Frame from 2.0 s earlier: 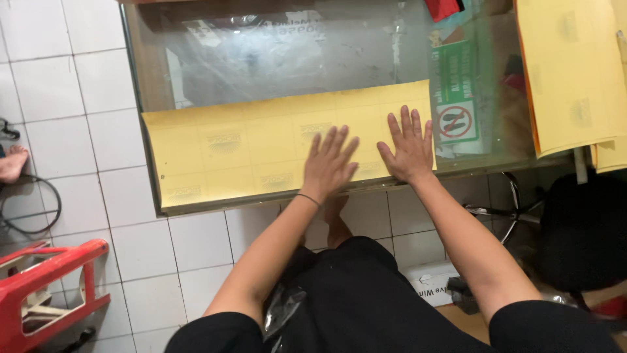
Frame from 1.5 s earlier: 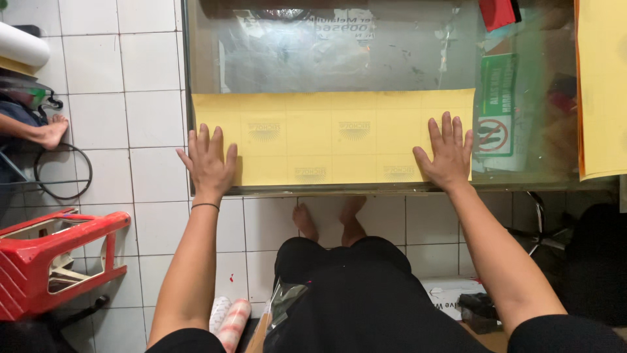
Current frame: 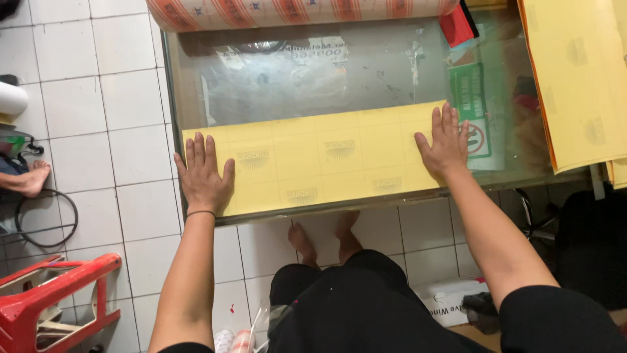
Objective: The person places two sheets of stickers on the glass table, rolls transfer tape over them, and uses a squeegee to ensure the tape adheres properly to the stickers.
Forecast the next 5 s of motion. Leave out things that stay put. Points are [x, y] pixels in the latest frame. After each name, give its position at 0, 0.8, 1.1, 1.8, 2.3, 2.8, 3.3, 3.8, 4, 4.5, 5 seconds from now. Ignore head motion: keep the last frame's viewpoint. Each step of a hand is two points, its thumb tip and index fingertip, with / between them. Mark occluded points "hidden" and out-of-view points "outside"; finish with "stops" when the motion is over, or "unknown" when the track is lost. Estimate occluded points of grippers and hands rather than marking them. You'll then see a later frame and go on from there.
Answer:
yellow sticker sheet: [583, 83] [583, 83] [583, 83] [583, 83] [583, 83] [583, 83] outside [614, 72] [625, 91] [587, 67] [568, 86]
left hand: [235, 167]/[213, 143] [231, 230]/[228, 219] [219, 210]/[208, 197] [237, 174]/[216, 164] [489, 118]/[498, 89] [558, 124]/[552, 124] [596, 112]/[602, 93] outside outside outside outside
right hand: [415, 140]/[436, 115] [407, 209]/[410, 195] [407, 184]/[420, 162] [423, 167]/[438, 147] [534, 122]/[561, 108] [623, 153]/outside [607, 153]/[599, 155] [621, 167]/[608, 171] [626, 174]/[613, 163] [614, 194]/[619, 179] [626, 177]/[616, 173]

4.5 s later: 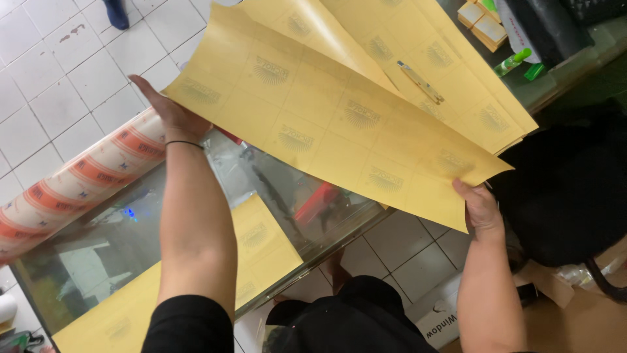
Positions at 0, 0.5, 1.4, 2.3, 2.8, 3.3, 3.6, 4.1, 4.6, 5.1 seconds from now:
yellow sticker sheet: [323, 123] [313, 150] [107, 245] [117, 244] [120, 245] [115, 244] [113, 241] [121, 234] [123, 234] [127, 237]
left hand: [138, 79]/[196, 65] [169, 144]/[169, 145] outside [13, 314]/[23, 313] [11, 312]/[23, 313] [17, 310]/[21, 316] [18, 311]/[21, 318] [21, 308]/[25, 314] stops
right hand: [456, 188]/[457, 168] [447, 175]/[441, 171] [237, 183]/[240, 178] [225, 168]/[235, 165] [227, 161]/[237, 164] [224, 166]/[236, 161] [228, 167]/[235, 166] [229, 165]/[237, 162] [231, 159]/[243, 158] [232, 159]/[240, 159]

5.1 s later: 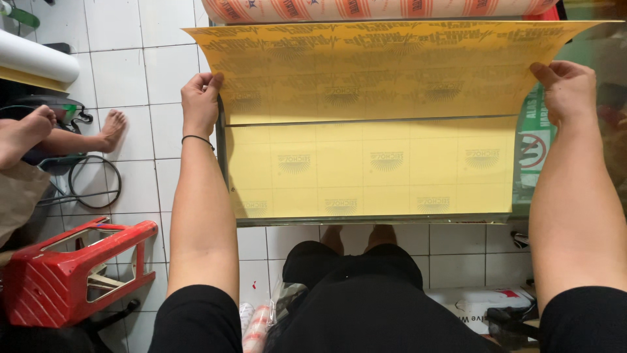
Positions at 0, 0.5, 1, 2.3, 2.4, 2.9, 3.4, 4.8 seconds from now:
yellow sticker sheet: [377, 74] [367, 69] [368, 71] [368, 59] [364, 58] [360, 63] stops
large orange-and-white transfer tape roll: [380, 8] [380, 8] [380, 8] [380, 8] [380, 8] [380, 8] outside outside
left hand: [222, 76]/[221, 88] [219, 77]/[216, 85] [218, 75]/[216, 84] [230, 90]/[216, 74] [239, 87]/[219, 68] [339, 90]/[333, 71] [365, 71]/[343, 42] [509, 45]/[503, 17]
right hand: [528, 62]/[533, 67] [527, 63]/[532, 68] [526, 64]/[528, 70] [513, 71]/[534, 61] [505, 70]/[546, 51] [393, 73]/[401, 49] outside outside

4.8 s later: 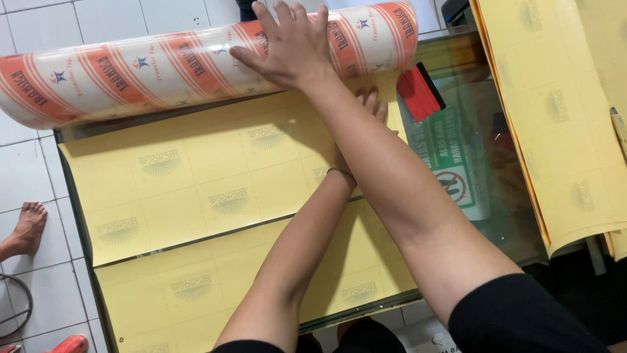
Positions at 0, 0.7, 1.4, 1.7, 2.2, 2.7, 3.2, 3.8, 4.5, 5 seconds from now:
yellow sticker sheet: [250, 282] [250, 282] [250, 282] [250, 282] [250, 282] [250, 282] [297, 294] [291, 312] [286, 276] [286, 276]
yellow sticker sheet: [240, 167] [240, 167] [240, 167] [240, 167] [240, 167] [242, 186] [264, 263] outside [278, 349] [276, 326]
large orange-and-white transfer tape roll: [206, 65] [203, 53] [197, 72] [171, 88] [117, 121] [127, 172] [193, 326] outside outside outside
left hand: [394, 125]/[382, 99] [359, 140]/[345, 122] [170, 158]/[120, 158] [260, 159]/[228, 134] [220, 189]/[176, 170] [253, 202]/[217, 175] [274, 268]/[238, 244] outside outside [240, 339]/[213, 347]
right hand: [229, 52]/[258, 7] [238, 10]/[280, 32] [246, 30]/[271, 13] [242, 35]/[267, 7] [237, 108]/[215, 21] [243, 134]/[203, 58] [261, 219]/[225, 154] outside/[275, 289] [318, 345]/[285, 308] [277, 283]/[268, 238]

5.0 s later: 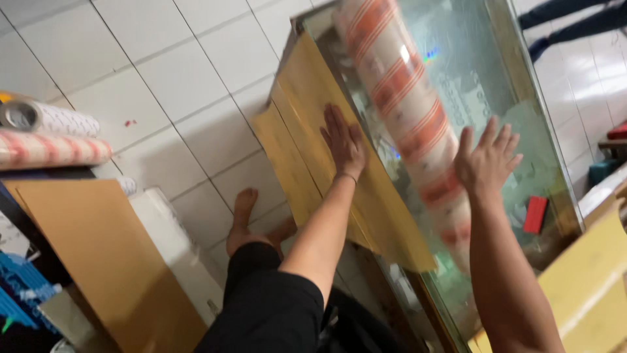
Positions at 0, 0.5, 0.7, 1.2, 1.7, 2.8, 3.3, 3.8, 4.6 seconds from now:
large orange-and-white transfer tape roll: [416, 127] [419, 138] [425, 155] [427, 160] [428, 151] [422, 142] [459, 129] [495, 112] [544, 89]
left hand: [356, 133]/[337, 113] [365, 136]/[344, 114] [382, 140]/[364, 113] [384, 145]/[367, 116] [384, 148]/[358, 112] [376, 137]/[365, 110] [370, 139]/[359, 115] stops
right hand: [457, 146]/[488, 130] [405, 184]/[456, 139] [401, 186]/[452, 145] [403, 187]/[455, 148] [405, 180]/[455, 144] [395, 187]/[449, 143] [470, 128]/[506, 132] unknown

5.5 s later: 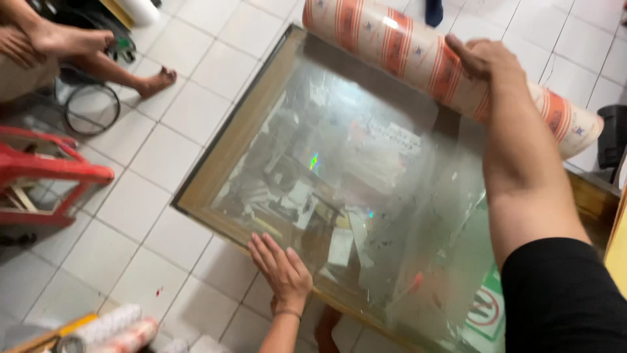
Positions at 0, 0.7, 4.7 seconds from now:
large orange-and-white transfer tape roll: [451, 71] [450, 77] [457, 95]
left hand: [290, 257]/[267, 240] [291, 256]/[267, 239] [274, 242]/[239, 227]
right hand: [451, 42]/[469, 64] [427, 105]/[459, 47] [474, 96]/[462, 56]

